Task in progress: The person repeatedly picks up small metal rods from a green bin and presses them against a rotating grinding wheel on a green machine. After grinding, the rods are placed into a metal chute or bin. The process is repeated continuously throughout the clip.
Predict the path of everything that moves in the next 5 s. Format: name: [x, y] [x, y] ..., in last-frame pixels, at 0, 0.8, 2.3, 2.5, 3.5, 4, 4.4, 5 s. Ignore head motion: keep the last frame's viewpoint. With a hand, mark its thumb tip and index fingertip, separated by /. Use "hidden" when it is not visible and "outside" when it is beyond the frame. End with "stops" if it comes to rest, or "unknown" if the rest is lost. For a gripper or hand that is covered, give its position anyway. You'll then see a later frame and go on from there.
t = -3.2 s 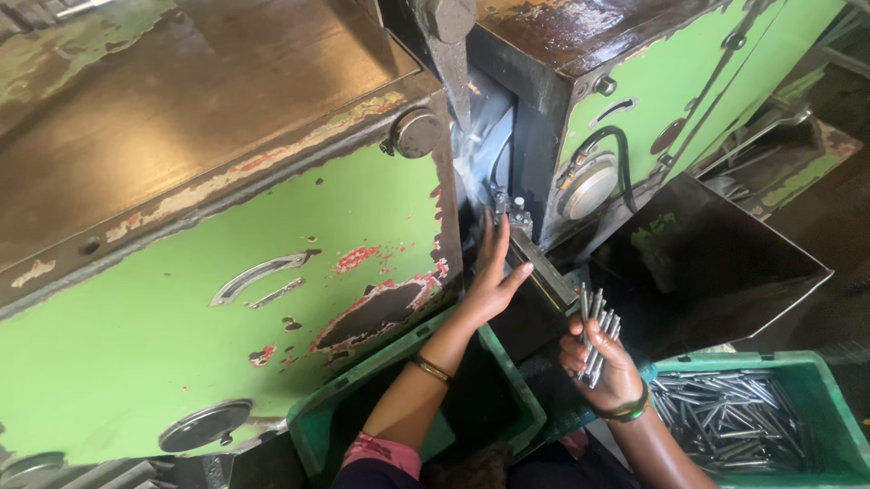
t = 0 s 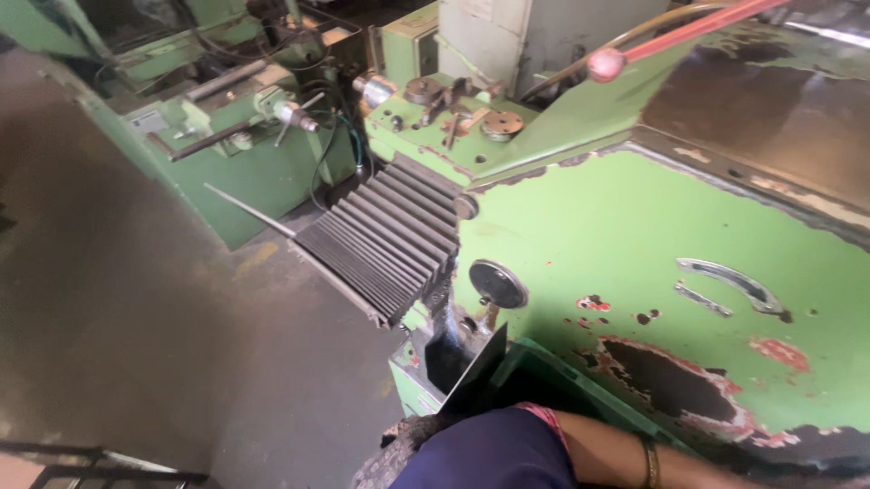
right hand: [692, 448]/[671, 450] outside outside outside outside outside outside outside

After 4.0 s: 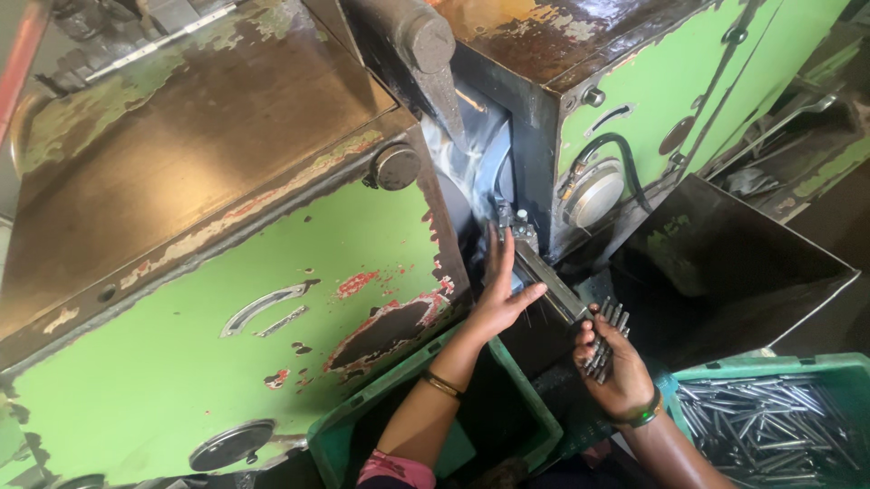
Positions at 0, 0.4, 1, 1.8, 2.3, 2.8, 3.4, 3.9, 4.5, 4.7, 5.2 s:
left hand: [543, 288]/[504, 229] [536, 279]/[505, 229] [555, 313]/[498, 225] [556, 312]/[497, 227] [531, 275]/[503, 228] [539, 312]/[492, 233] [547, 303]/[493, 229] [547, 289]/[510, 233] [564, 317]/[504, 228] [554, 294]/[505, 228] [565, 315]/[503, 230]
right hand: [603, 319]/[594, 309] [611, 317]/[593, 306] [589, 327]/[580, 333] [595, 324]/[586, 300] [591, 313]/[594, 339] [576, 274]/[568, 302] [587, 307]/[584, 328] [604, 331]/[583, 306] [608, 317]/[584, 342] [610, 321]/[594, 324] [612, 317]/[595, 299]

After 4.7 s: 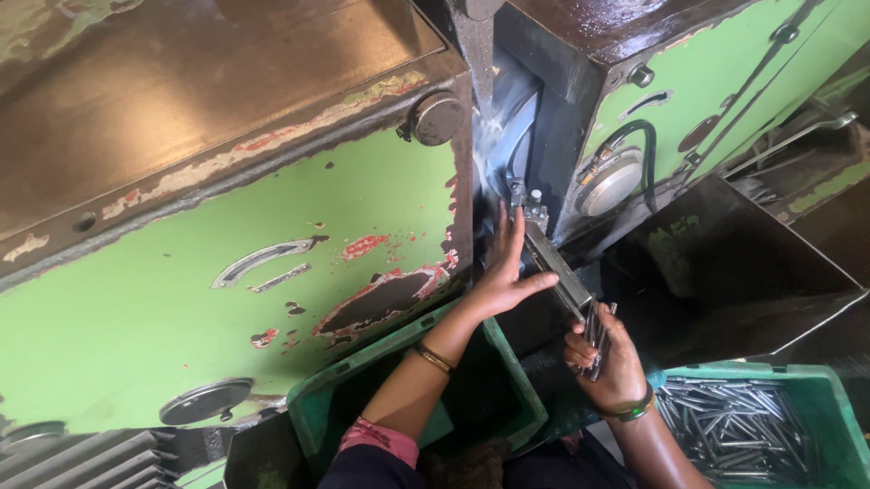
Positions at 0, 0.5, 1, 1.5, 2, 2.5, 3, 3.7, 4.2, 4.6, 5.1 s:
left hand: [555, 281]/[514, 207] [563, 303]/[511, 209] [551, 275]/[518, 210] [541, 258]/[519, 208] [547, 267]/[517, 211] [561, 302]/[513, 210] [547, 269]/[517, 210] [551, 273]/[518, 211] [565, 307]/[514, 209] [553, 279]/[517, 210] [545, 264]/[521, 210]
right hand: [607, 314]/[590, 315] [610, 310]/[593, 290] [614, 308]/[594, 309] [598, 319]/[592, 323] [608, 312]/[595, 309] [610, 304]/[588, 292] [614, 307]/[595, 313] [606, 313]/[593, 319] [610, 311]/[595, 296] [615, 312]/[594, 305] [610, 312]/[600, 320]

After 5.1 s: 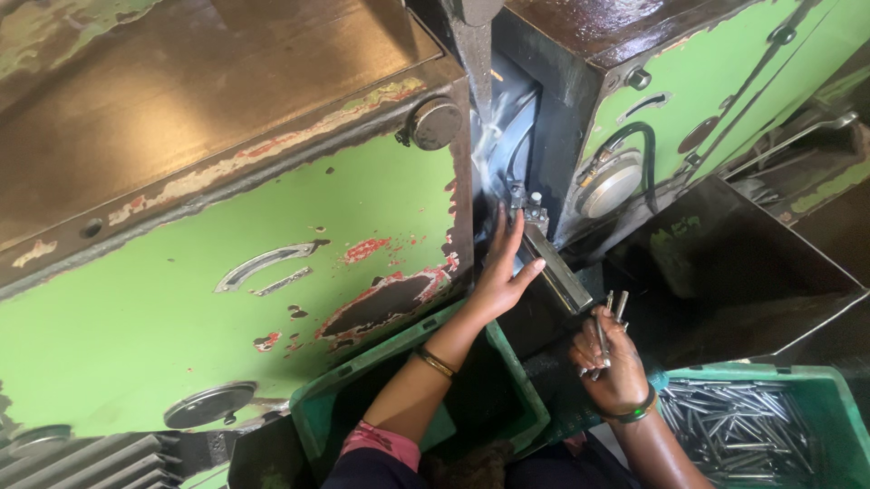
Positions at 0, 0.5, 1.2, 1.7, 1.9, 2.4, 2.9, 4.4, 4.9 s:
left hand: [543, 263]/[518, 210] [561, 304]/[513, 209] [558, 298]/[512, 212] [544, 267]/[514, 210] [540, 260]/[514, 210] [558, 289]/[515, 209] [560, 299]/[511, 210] [541, 260]/[516, 210] [560, 303]/[511, 210]
right hand: [609, 310]/[598, 318] [594, 318]/[582, 320] [601, 310]/[587, 295] [609, 310]/[587, 288] [606, 320]/[585, 287] [604, 310]/[583, 289] [596, 312]/[577, 294] [608, 307]/[595, 313] [605, 313]/[601, 287]

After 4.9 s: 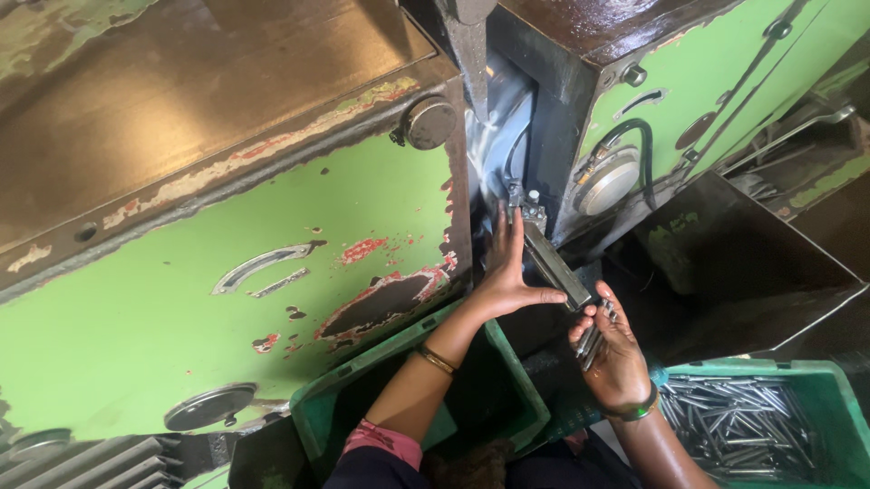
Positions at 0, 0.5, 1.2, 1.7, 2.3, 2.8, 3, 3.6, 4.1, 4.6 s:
bunch of small steel rods: [594, 338] [605, 340] [597, 340] [593, 335] [601, 340] [588, 339] [592, 339] [587, 330] [607, 313] [571, 309]
left hand: [561, 301]/[511, 209] [545, 267]/[516, 209] [557, 292]/[512, 209] [560, 300]/[512, 212] [549, 272]/[516, 208] [555, 285]/[511, 209] [556, 291]/[512, 210] [555, 309]/[505, 212] [546, 278]/[512, 211] [547, 277]/[510, 210]
right hand: [605, 311]/[601, 285] [621, 307]/[598, 309] [608, 310]/[588, 317] [602, 308]/[583, 293] [616, 307]/[591, 307] [595, 318]/[591, 319] [606, 309]/[588, 319] [600, 313]/[595, 300] [618, 310]/[602, 297] [591, 319]/[578, 283]

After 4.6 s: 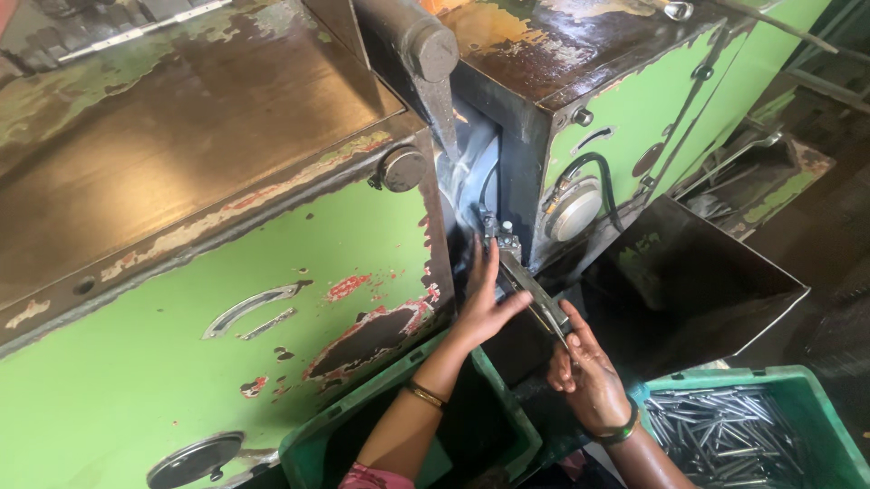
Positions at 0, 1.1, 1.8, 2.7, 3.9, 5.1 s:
left hand: [530, 298]/[490, 237] [526, 303]/[488, 229] [517, 280]/[495, 230] [517, 282]/[498, 230] [522, 285]/[498, 236] [525, 282]/[502, 234]
right hand: [573, 335]/[559, 302] [681, 391]/[649, 359] [763, 434]/[769, 418] [704, 456]/[702, 389] [691, 421]/[698, 412] [697, 443]/[691, 438]

